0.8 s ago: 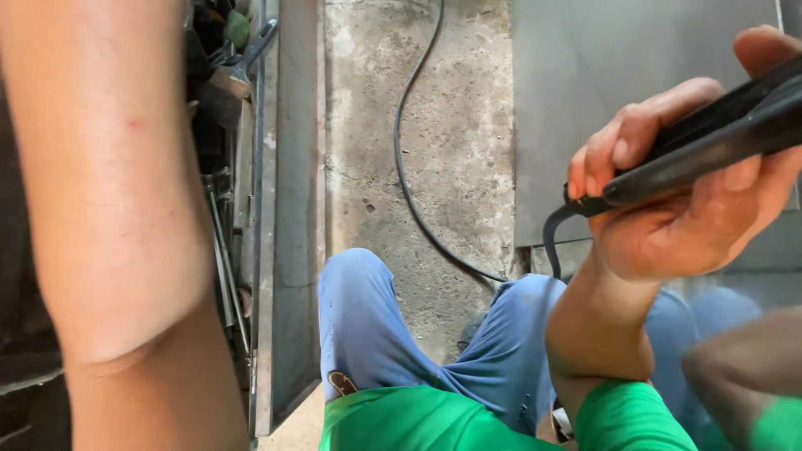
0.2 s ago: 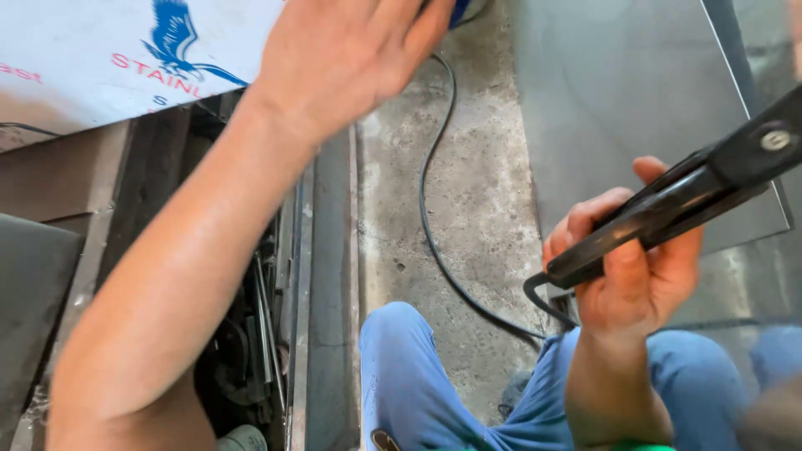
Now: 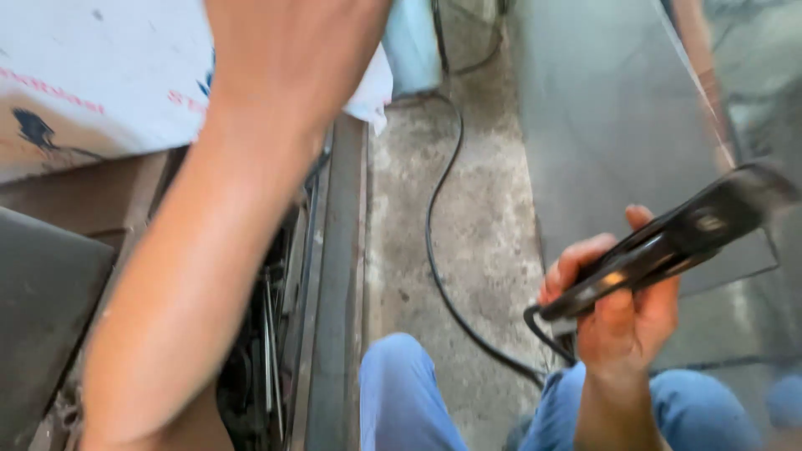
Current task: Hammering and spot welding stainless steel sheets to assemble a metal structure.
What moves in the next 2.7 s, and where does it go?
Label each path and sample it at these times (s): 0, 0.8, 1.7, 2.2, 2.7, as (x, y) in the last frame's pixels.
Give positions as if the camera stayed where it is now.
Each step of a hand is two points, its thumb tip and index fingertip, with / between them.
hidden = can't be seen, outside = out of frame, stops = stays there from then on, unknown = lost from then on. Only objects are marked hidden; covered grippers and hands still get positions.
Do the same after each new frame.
black electrode holder with welding rod: (670, 244) (584, 241) (575, 245) (544, 238) (552, 243)
blue cloth: (477, 100) (523, 255) (349, 163) (352, 169) (452, 282)
right hand: (616, 295)/(632, 220) (567, 286)/(594, 219) (570, 284)/(586, 209) (540, 278)/(568, 210) (548, 278)/(576, 213)

